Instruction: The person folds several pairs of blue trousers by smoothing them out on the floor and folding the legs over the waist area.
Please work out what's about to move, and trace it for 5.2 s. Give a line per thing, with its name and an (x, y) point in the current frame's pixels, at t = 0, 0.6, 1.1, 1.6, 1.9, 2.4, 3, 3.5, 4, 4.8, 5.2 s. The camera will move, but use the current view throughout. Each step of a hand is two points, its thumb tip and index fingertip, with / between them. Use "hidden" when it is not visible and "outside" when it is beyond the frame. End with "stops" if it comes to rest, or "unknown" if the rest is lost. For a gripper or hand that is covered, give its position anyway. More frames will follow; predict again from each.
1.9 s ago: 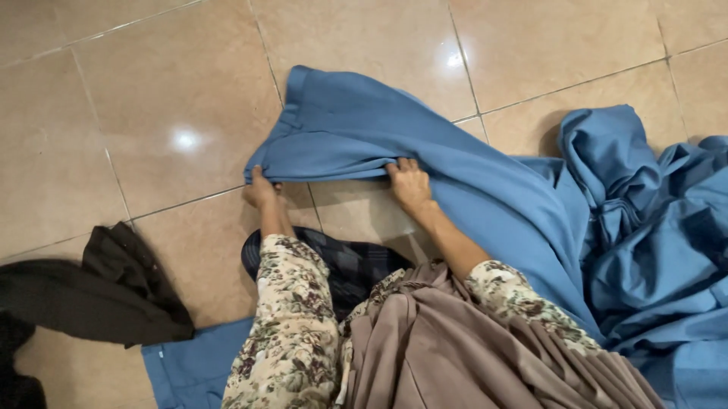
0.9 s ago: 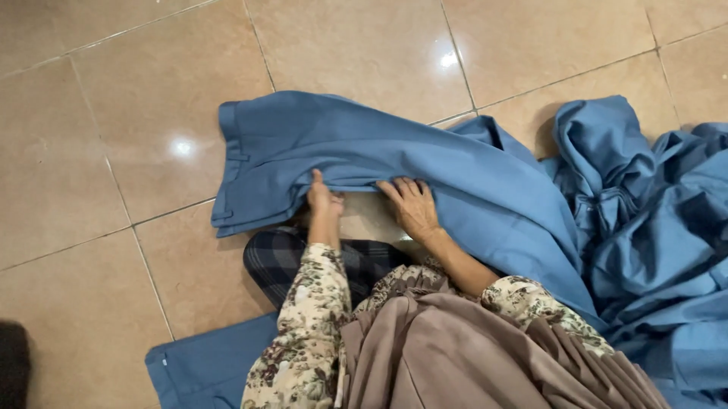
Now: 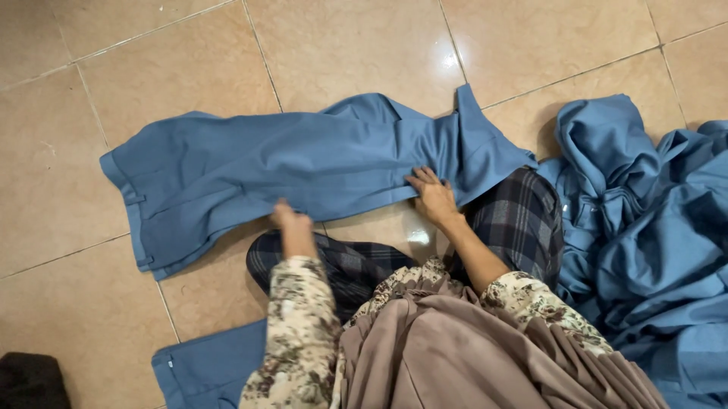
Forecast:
blue trousers: (307, 165) (298, 159) (295, 166) (298, 157) (301, 162) (294, 168) (293, 169) (293, 170) (298, 164) (297, 171) (296, 172)
left hand: (278, 193)/(278, 205) (314, 156)/(318, 160) (258, 171)/(251, 168) (325, 195)/(294, 182) (288, 203)/(254, 190) (280, 216)/(252, 225) (284, 169)/(265, 176) (406, 201)/(397, 206) (252, 170)/(251, 184) (279, 208)/(282, 218) (291, 211)/(292, 219)
right hand: (418, 201)/(406, 179) (489, 158)/(481, 146) (377, 162)/(372, 124) (494, 149)/(502, 142) (516, 105)/(526, 102) (417, 168)/(418, 145) (416, 163)/(417, 155) (418, 171)/(416, 171) (458, 114)/(464, 91) (476, 146)/(480, 130) (478, 139)/(481, 123)

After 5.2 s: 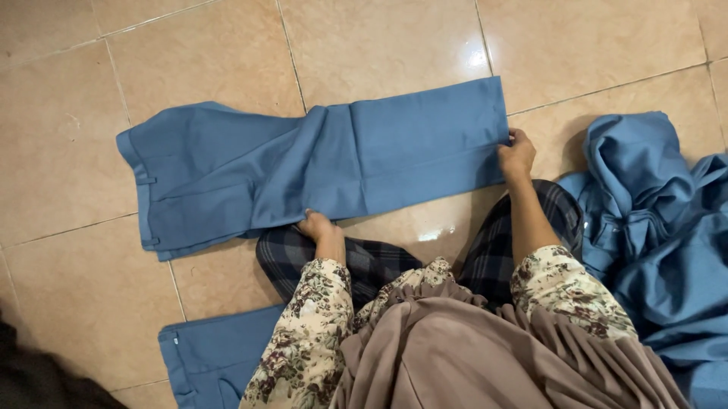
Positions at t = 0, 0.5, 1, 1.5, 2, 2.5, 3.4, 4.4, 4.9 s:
blue trousers: (313, 166) (314, 167) (320, 171) (314, 170) (319, 173) (315, 176) (311, 170) (368, 157) (331, 165)
left hand: (304, 204)/(305, 212) (387, 219)/(388, 209) (357, 171)/(346, 149) (337, 172)/(322, 156) (401, 158)/(398, 135) (395, 148)/(393, 121) (363, 190)/(349, 171) (474, 172)/(459, 147) (385, 151)/(397, 149)
right hand: (501, 147)/(505, 131) (492, 140)/(513, 117) (451, 148)/(458, 123) (465, 127)/(474, 104) (402, 146)/(399, 125) (405, 135)/(402, 110) (487, 138)/(508, 111) (624, 79)/(625, 58) (403, 145)/(410, 127)

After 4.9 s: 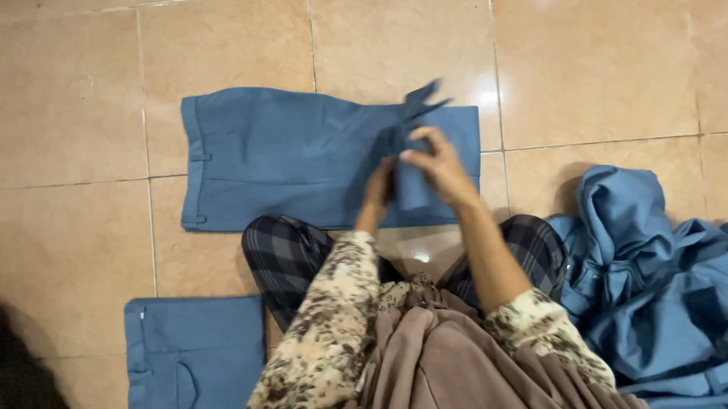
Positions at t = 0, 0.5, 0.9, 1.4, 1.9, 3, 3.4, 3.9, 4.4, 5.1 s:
blue trousers: (332, 162) (329, 162) (329, 160) (330, 162) (331, 164) (332, 164) (332, 164) (361, 156) (406, 157) (392, 155)
left hand: (386, 160)/(398, 161) (341, 187)/(333, 181) (337, 189)/(333, 170) (398, 200)/(394, 175) (381, 197)/(349, 171) (383, 199)/(350, 169) (371, 208)/(348, 183) (396, 203)/(375, 187) (454, 181)/(460, 191) (331, 191)/(314, 188)
right hand: (404, 154)/(414, 138) (463, 177)/(472, 165) (474, 179)/(481, 176) (392, 185)/(391, 164) (399, 165)/(407, 141) (429, 184)/(441, 163) (460, 194)/(472, 176) (502, 162)/(505, 157) (447, 149)/(460, 131) (413, 226)/(427, 193)

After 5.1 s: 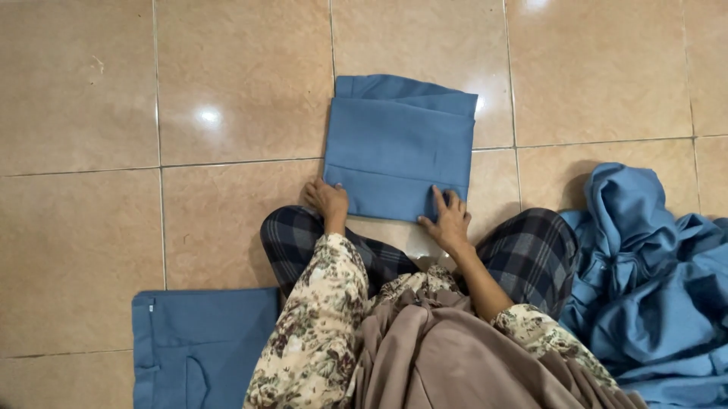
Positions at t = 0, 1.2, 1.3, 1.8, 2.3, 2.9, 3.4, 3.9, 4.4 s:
blue trousers: (399, 149) (389, 150) (391, 151) (395, 146) (420, 140) (418, 138) (423, 131) (421, 129) (417, 138)
left hand: (337, 184)/(320, 180) (380, 126)/(374, 104) (340, 151)/(336, 135) (354, 188)/(349, 185) (384, 193)/(376, 195) (380, 192)/(379, 194) (361, 154)/(362, 156) (358, 147)/(355, 153) (351, 197)/(344, 194)
right hand: (420, 219)/(434, 187) (437, 196)/(444, 187) (449, 204)/(456, 192) (464, 194)/(470, 185) (475, 192)/(486, 188) (472, 195)/(479, 197) (490, 177)/(490, 180) (487, 174)/(491, 183) (482, 191)/(479, 198)

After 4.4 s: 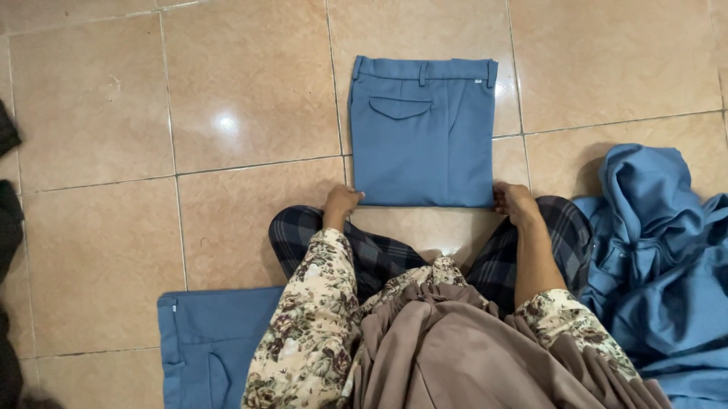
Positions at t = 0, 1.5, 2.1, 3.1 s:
blue trousers: (423, 133) (422, 132) (425, 137) (436, 155)
left hand: (359, 196)/(353, 194) (403, 190)/(399, 163) (418, 211)/(411, 215) (392, 168)/(374, 172)
right hand: (494, 184)/(491, 190) (459, 185)/(466, 162) (473, 193)/(502, 170) (474, 175)/(490, 173)

